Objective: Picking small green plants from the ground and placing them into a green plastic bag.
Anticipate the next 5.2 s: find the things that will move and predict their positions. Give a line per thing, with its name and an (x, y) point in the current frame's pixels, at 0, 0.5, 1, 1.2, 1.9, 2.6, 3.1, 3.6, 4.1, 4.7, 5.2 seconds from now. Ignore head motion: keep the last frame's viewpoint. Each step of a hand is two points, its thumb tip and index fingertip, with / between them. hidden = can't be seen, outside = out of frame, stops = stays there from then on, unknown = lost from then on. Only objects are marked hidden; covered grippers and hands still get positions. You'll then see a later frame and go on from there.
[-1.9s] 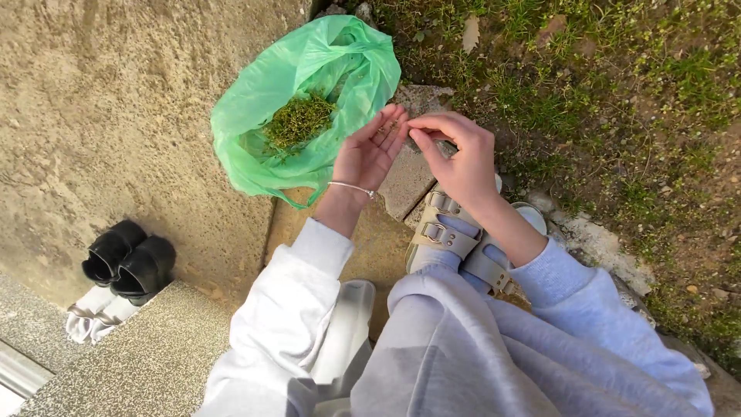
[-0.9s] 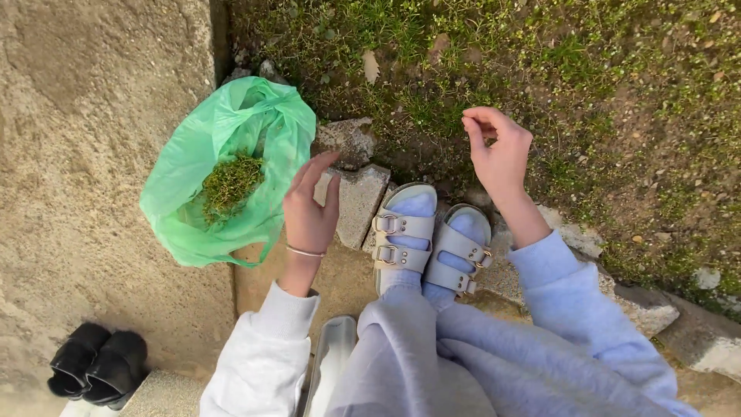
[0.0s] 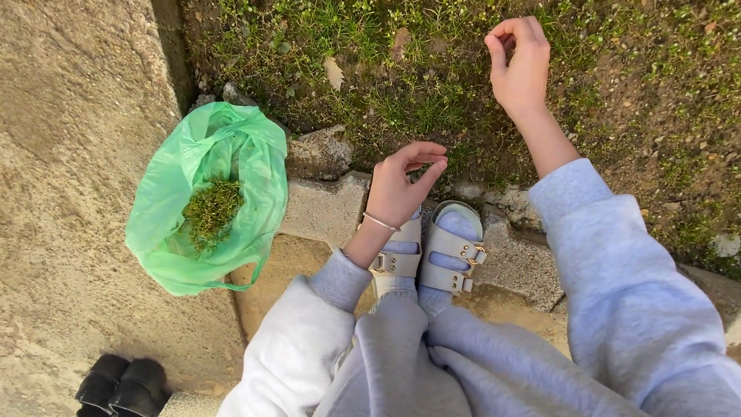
small bunch of green sprigs: hidden hidden hidden hidden (399, 137) (395, 138) (393, 141) (389, 108) (363, 129) stops
left hand: (443, 163)/(445, 152) (440, 162)/(443, 153) (441, 160)/(444, 151) (438, 156)/(441, 147) (398, 109)/(427, 102) (393, 112)/(421, 105) (392, 113)/(419, 107) (379, 83)/(405, 72) (356, 106)/(381, 97) stops
right hand: (494, 35)/(494, 37) (503, 23)/(498, 6) (490, 21)/(489, 25) (496, 12)/(495, 14) (455, 44)/(457, 39) (469, 8)/(465, 12) (462, 9)/(461, 13) (394, 93)/(393, 92) outside outside outside

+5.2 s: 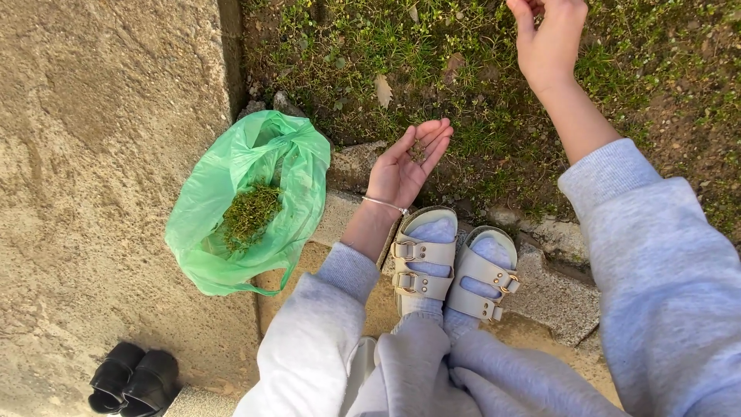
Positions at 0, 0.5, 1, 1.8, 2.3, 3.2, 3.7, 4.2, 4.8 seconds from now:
small bunch of green sprigs: (417, 152) (411, 155) (354, 211) hidden hidden hidden hidden hidden hidden
left hand: (412, 128)/(437, 123) (403, 132)/(431, 123) (341, 198)/(357, 191) (256, 261)/(225, 245) (422, 200)/(421, 184) (423, 186)/(428, 181) (387, 184)/(416, 179) (357, 203)/(379, 195) (280, 245)/(261, 238)
right hand: outside (424, 155)/(406, 145) (420, 219)/(414, 217) (499, 223)/(495, 222) (439, 149)/(441, 147) (447, 150)/(438, 147) (411, 214)/(396, 205) (419, 215)/(419, 215) (465, 167)/(468, 163)

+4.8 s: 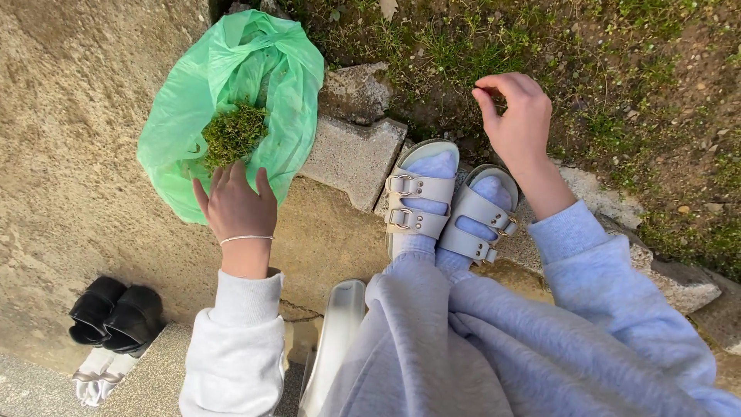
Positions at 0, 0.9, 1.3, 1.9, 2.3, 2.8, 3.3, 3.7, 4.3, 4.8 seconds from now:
left hand: (264, 168)/(243, 161) (398, 128)/(389, 106) (298, 150)/(293, 143) (240, 157)/(217, 143) (322, 141)/(312, 116) (426, 155)/(426, 134) (425, 158)/(427, 141) stops
right hand: (474, 88)/(477, 83) (403, 116)/(404, 110) (412, 129)/(406, 123) (512, 86)/(512, 79) (539, 87)/(535, 87) (502, 105)/(512, 96) (511, 110)/(516, 112) (554, 105)/(557, 101) (613, 75)/(620, 68) (624, 85)/(624, 87)

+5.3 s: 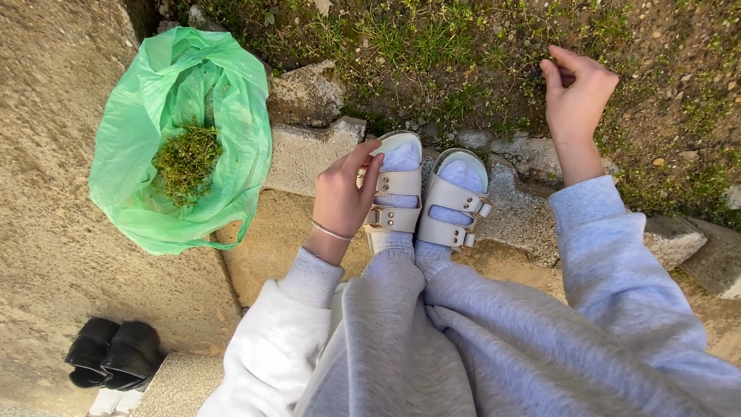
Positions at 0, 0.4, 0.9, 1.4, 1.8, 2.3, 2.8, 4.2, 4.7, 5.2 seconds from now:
small bunch of green sprigs: hidden hidden (388, 152) (341, 168) hidden hidden hidden hidden hidden hidden
left hand: (379, 159)/(379, 145) (380, 160)/(379, 145) (372, 128)/(409, 119) (326, 148)/(351, 138) (152, 195)/(145, 183) (223, 189)/(206, 172) (471, 141)/(477, 76) outside outside outside
right hand: (543, 60)/(549, 45) (563, 62)/(559, 60) (399, 156)/(387, 142) (403, 147)/(397, 144) (426, 145)/(416, 142) (450, 136)/(442, 117) (567, 81)/(481, 37) (462, 28)/(452, 27) outside outside

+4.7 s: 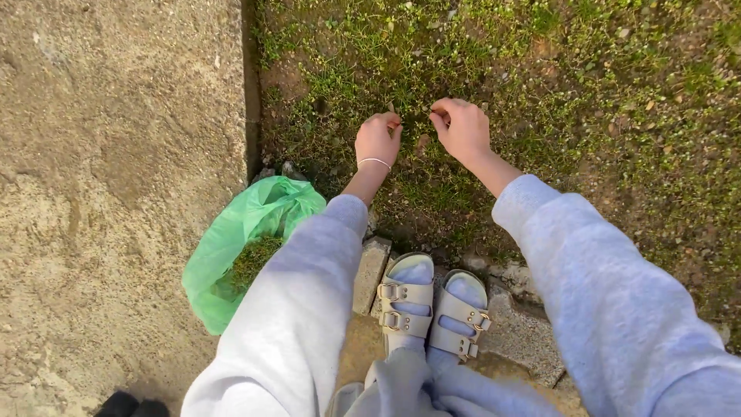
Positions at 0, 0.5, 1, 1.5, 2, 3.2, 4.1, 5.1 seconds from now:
small bunch of green sprigs: hidden hidden hidden hidden hidden (390, 139) (401, 136) (431, 141)
left hand: (398, 129)/(398, 123) (400, 124)/(403, 119) (397, 110)/(405, 103) (378, 116)/(386, 112) (383, 117)/(392, 113) (386, 122)/(399, 124) (398, 120)/(412, 119) (430, 123)/(443, 122)
right hand: (433, 115)/(432, 110) (419, 101)/(422, 101) (400, 119)/(397, 113) (409, 109)/(406, 96) (409, 112)/(409, 111) (425, 58)/(423, 60) (463, 46)/(465, 35) (480, 86)/(485, 89)

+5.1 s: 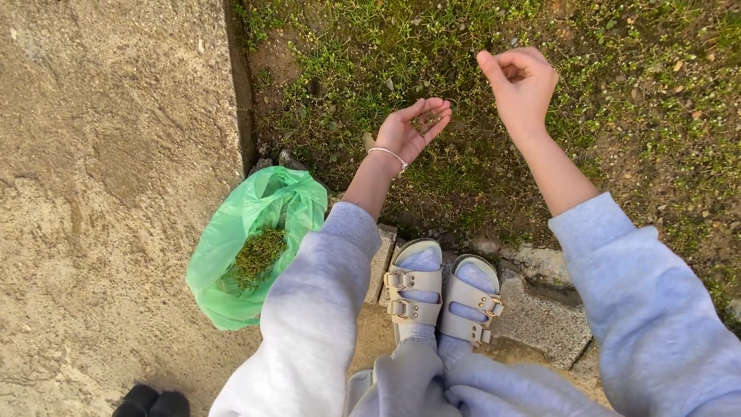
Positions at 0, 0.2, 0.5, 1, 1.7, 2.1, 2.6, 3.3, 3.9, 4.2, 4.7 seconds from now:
small bunch of green sprigs: (426, 120) (428, 115) (427, 118) (421, 125) (355, 226) hidden hidden hidden hidden hidden hidden
left hand: (425, 101)/(438, 100) (426, 98)/(444, 96) (423, 100)/(442, 97) (416, 104)/(437, 103) (342, 211)/(350, 213) (230, 271)/(230, 268) (276, 265)/(244, 255) (390, 167)/(375, 153) (396, 162)/(397, 161) (398, 171)/(402, 171) (399, 174)/(404, 175)
right hand: (477, 58)/(483, 62) (491, 39)/(503, 30) (497, 40)/(501, 40) (447, 114)/(447, 115) (400, 233)/(391, 228) (420, 260)/(414, 255) (424, 228)/(421, 225) (417, 225)/(416, 220) (420, 217)/(418, 214) (422, 191)/(422, 190) (421, 152)/(423, 143)

